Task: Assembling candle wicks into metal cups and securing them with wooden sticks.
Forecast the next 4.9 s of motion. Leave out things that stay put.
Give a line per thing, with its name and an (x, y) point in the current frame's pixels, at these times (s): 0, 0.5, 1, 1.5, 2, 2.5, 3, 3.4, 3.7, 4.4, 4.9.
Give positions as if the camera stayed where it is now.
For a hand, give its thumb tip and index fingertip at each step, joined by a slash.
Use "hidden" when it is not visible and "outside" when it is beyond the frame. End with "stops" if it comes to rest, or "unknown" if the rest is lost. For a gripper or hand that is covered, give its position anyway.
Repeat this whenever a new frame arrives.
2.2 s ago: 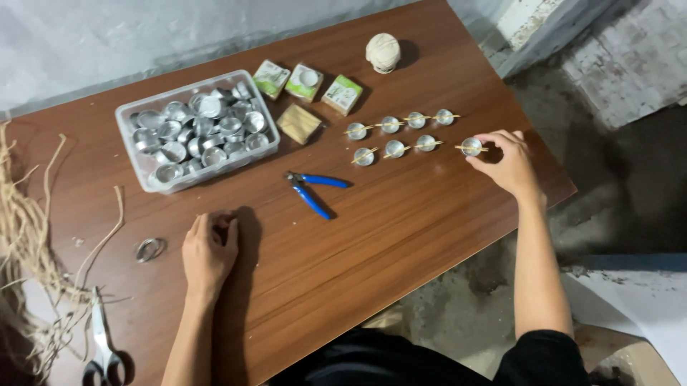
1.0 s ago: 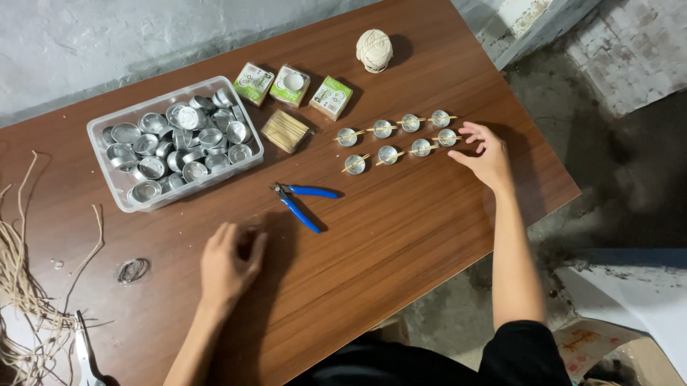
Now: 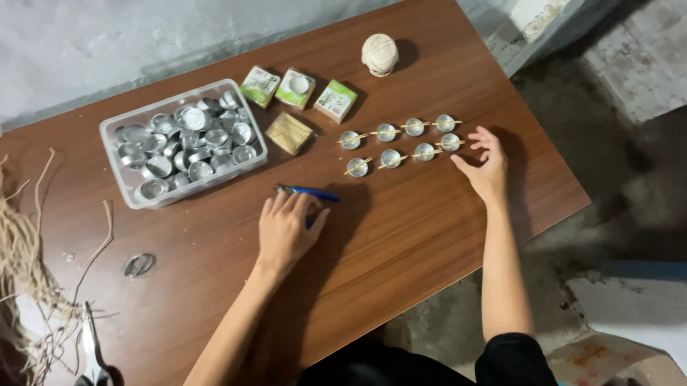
empty metal tealight cup: hidden hidden hidden (246, 141) (246, 141) (237, 133) (235, 227) (232, 265) (233, 264) (229, 263) (229, 257)
left hand: (325, 215)/(315, 208) (254, 261)/(238, 251) (218, 256)/(212, 257) (207, 256)/(203, 260) (200, 255)/(196, 260) (202, 254)/(199, 258) (202, 251)/(198, 252) (216, 267)/(201, 262) (228, 277)/(212, 258) (231, 274)/(211, 263) (97, 324)/(80, 314)
right hand: (454, 157)/(479, 128) (346, 216)/(346, 190) (316, 226)/(325, 188) (287, 159)/(277, 143) (268, 144)/(258, 124) (256, 144)/(245, 118) (254, 235)/(237, 216) (254, 265)/(233, 237) (250, 268)/(239, 248) (246, 271)/(232, 246) (246, 262)/(237, 244)

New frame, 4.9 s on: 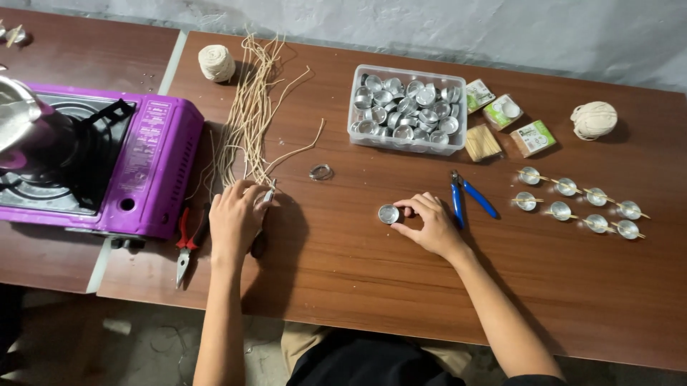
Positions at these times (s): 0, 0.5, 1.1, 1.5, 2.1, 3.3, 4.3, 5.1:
black-handled scissors: (261, 220) (261, 220) (261, 220) (295, 223) (325, 234) (315, 216) stops
long beige wick strand: (296, 151) (296, 151) (252, 147) (248, 144) (268, 142) stops
left hand: (270, 205)/(267, 191) (268, 191)/(267, 190) (235, 177)/(234, 180) (231, 170)/(233, 171) (278, 182)/(279, 177) (294, 193)/(290, 187) stops
right hand: (394, 226)/(396, 207) (386, 225)/(392, 203) (261, 278)/(252, 253) (289, 255)/(301, 247) (340, 250)/(345, 237) (310, 235)/(310, 225) stops

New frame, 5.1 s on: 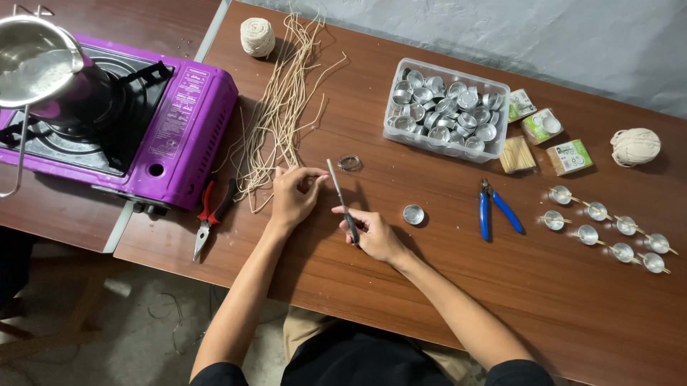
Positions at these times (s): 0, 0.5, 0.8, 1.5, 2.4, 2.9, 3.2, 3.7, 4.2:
black-handled scissors: (345, 209) (365, 215) (368, 223) (357, 215) (345, 206) (307, 208) (310, 181) (295, 201) (295, 201)
small coil of thin wire: (349, 163) (349, 163) (349, 163) (349, 163) (349, 163) (349, 163) (349, 163) (360, 161) (413, 196)
short cut piece of wick: hidden (319, 177) (319, 177) hidden (447, 197) (446, 202) (459, 195) (461, 195) hidden
left hand: (326, 178)/(326, 174) (301, 174)/(304, 169) (321, 181)/(314, 172) (337, 190)/(336, 187) (357, 246)/(364, 221) (312, 244)/(317, 229) (317, 212)/(322, 194) (368, 164)/(366, 160) (416, 196)/(416, 183)
right hand: (339, 224)/(334, 212) (371, 238)/(374, 216) (382, 249)/(387, 224) (372, 230)/(369, 211) (452, 202)/(450, 199) (454, 204)/(454, 202) (457, 202)/(461, 199) (459, 201)/(463, 196) (426, 203)/(428, 189)

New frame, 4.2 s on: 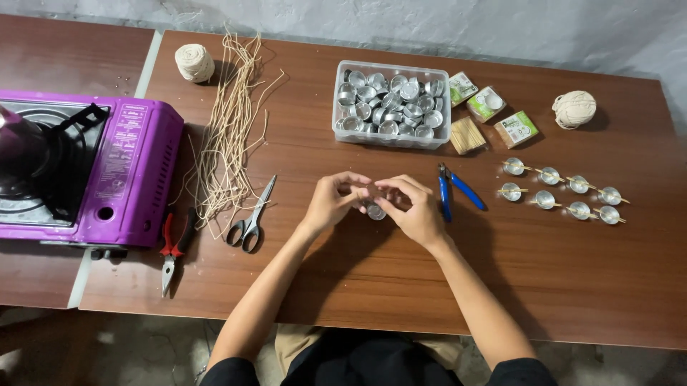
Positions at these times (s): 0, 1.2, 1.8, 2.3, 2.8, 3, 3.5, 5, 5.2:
left hand: (370, 193)/(369, 180) (368, 191)/(366, 184) (363, 189)/(364, 185) (365, 194)/(366, 187) (377, 218)/(375, 184) (377, 217)/(376, 180) (366, 198)/(363, 189) (368, 192)/(358, 195) (369, 191)/(359, 194)
right hand: (379, 198)/(377, 184) (384, 194)/(384, 195) (389, 193)/(390, 194) (386, 195)/(387, 196) (389, 193)/(389, 194) (385, 198)/(380, 202) (377, 203)/(371, 212) (376, 200)/(377, 195) (376, 200)/(384, 189)

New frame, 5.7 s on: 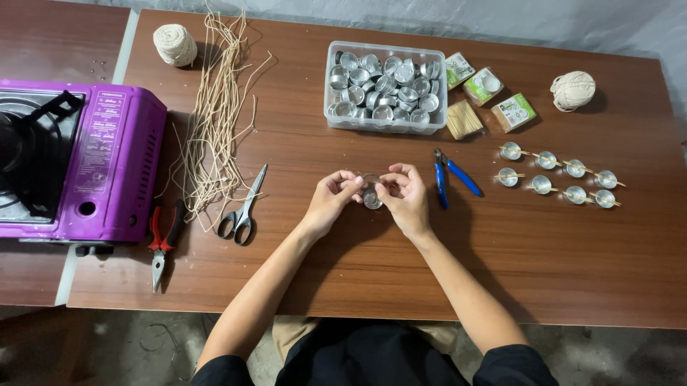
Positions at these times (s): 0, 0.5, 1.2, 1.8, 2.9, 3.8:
left hand: (360, 179)/(357, 180) (361, 179)/(364, 179) (362, 182)/(357, 174) (362, 182)/(352, 167) (365, 183)/(358, 170) (374, 193)/(368, 176)
right hand: (376, 187)/(390, 169) (377, 190)/(391, 175) (372, 187)/(374, 186) stops

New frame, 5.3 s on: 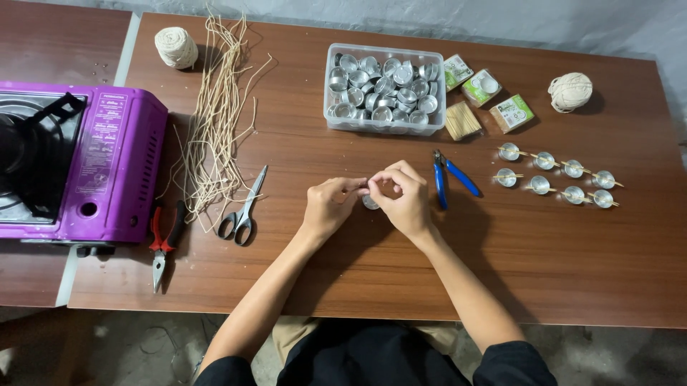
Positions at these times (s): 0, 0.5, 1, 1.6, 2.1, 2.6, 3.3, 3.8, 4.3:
left hand: (367, 189)/(366, 182) (365, 184)/(364, 180) (362, 182)/(360, 180) (362, 182)/(361, 175) (357, 176)/(356, 170) (370, 192)/(371, 185) (368, 190)/(369, 183) (367, 189)/(366, 180) (366, 186)/(365, 178)
right hand: (371, 183)/(373, 183) (375, 186)/(377, 187) (372, 189)/(372, 192) (386, 177)/(386, 179) (375, 191)/(378, 188) (375, 194)/(374, 188) (385, 182)/(388, 195) (392, 179)/(393, 189) (397, 181)/(398, 178)

